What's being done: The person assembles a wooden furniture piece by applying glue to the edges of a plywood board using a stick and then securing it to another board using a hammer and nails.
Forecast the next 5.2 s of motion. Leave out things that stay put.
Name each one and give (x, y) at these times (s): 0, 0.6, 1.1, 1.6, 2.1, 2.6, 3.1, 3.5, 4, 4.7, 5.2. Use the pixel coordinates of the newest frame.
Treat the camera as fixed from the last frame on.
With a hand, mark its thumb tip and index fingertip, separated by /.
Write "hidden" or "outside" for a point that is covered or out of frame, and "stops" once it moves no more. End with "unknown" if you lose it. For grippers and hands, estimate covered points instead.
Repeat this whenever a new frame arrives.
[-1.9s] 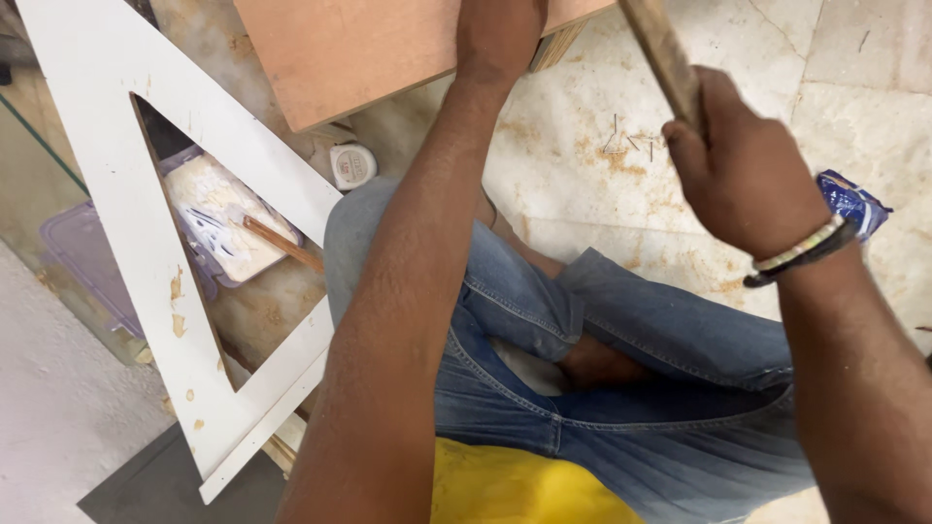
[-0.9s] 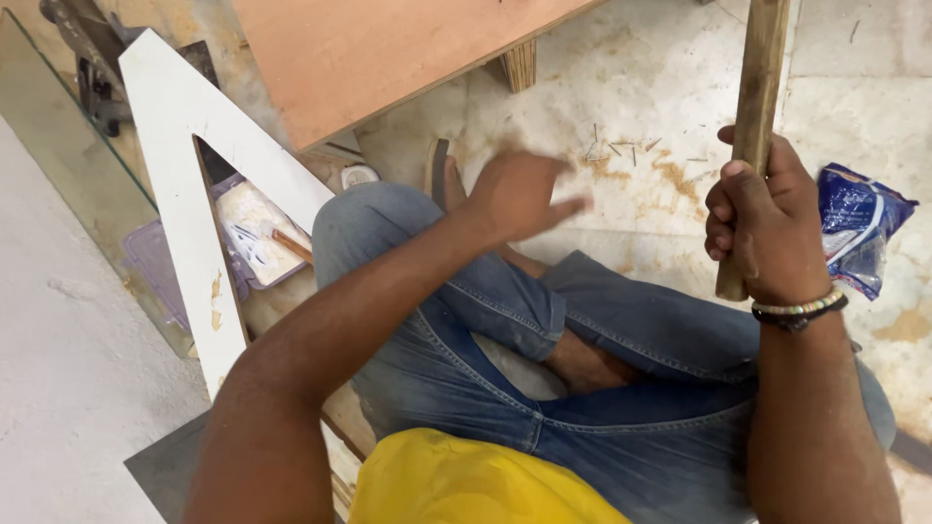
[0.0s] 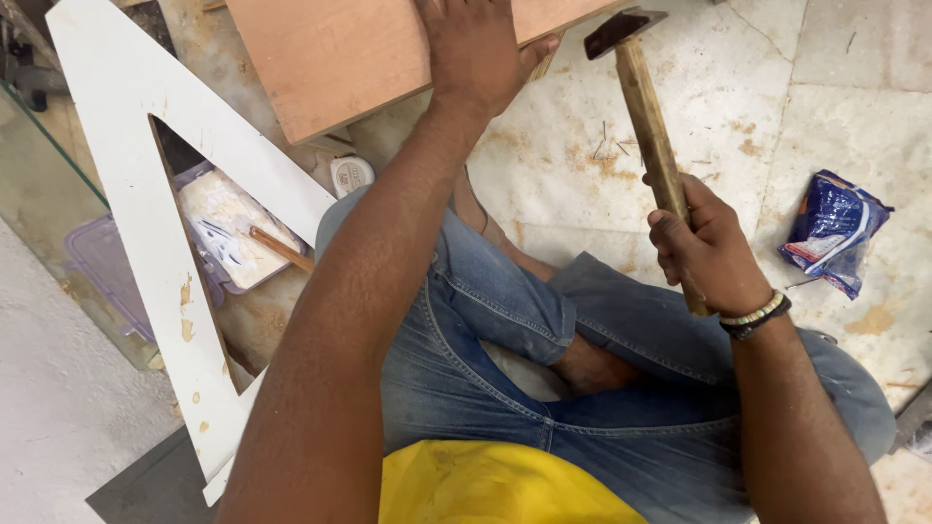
hammer with wooden handle: (654, 143) (589, 150) (645, 162) (641, 46) (640, 39) outside (808, 2) (662, 37) (704, 29) (901, 49) (774, 137)
right hand: (654, 215)/(645, 187) (595, 200)/(575, 191) (645, 244)/(633, 219) (651, 135)/(644, 132) (662, 144)/(662, 127) (717, 114)/(711, 100) (754, 95)/(739, 102) (668, 132)/(661, 126) (696, 115)/(691, 110) (778, 62)/(768, 60) (726, 217)/(723, 203)

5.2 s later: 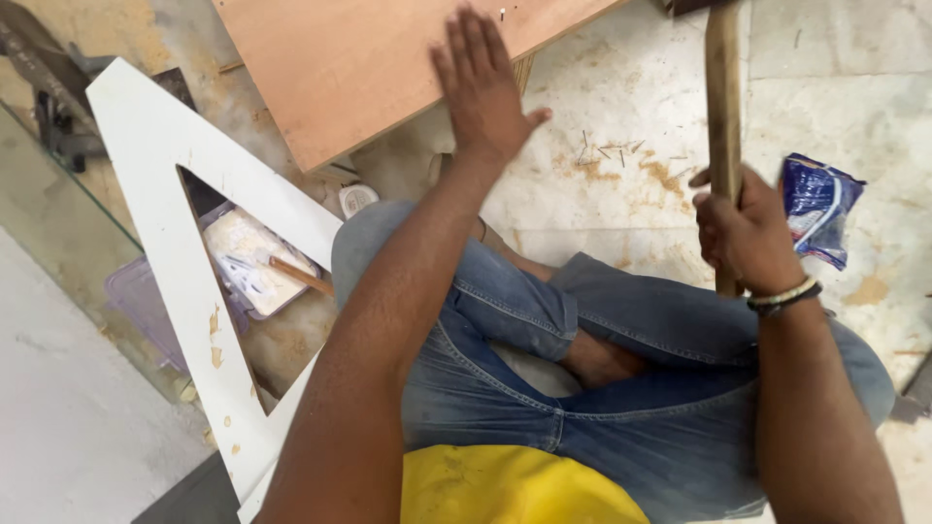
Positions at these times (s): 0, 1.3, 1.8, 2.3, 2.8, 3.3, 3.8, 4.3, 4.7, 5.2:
hammer with wooden handle: (724, 124) (802, 74) (750, 37) (813, 11) (798, 52) (761, 47) (751, 4) (684, 58) (795, 7) (577, 35)
left hand: (551, 113)/(483, 21) (526, 71)/(510, 64) (531, 71)/(511, 62) (525, 69)/(507, 60) (528, 73)/(511, 65) (526, 71)/(508, 64) (553, 72)/(493, 57) (550, 55)/(519, 47) stops
right hand: (694, 199)/(691, 187) (728, 97)/(702, 82) (679, 70)/(667, 49) (735, 58)/(707, 91) (700, 67)/(676, 65) (660, 76)/(641, 68) (672, 70)/(655, 61) (641, 83)/(631, 95) (709, 80)/(683, 55) (586, 116)/(596, 119)

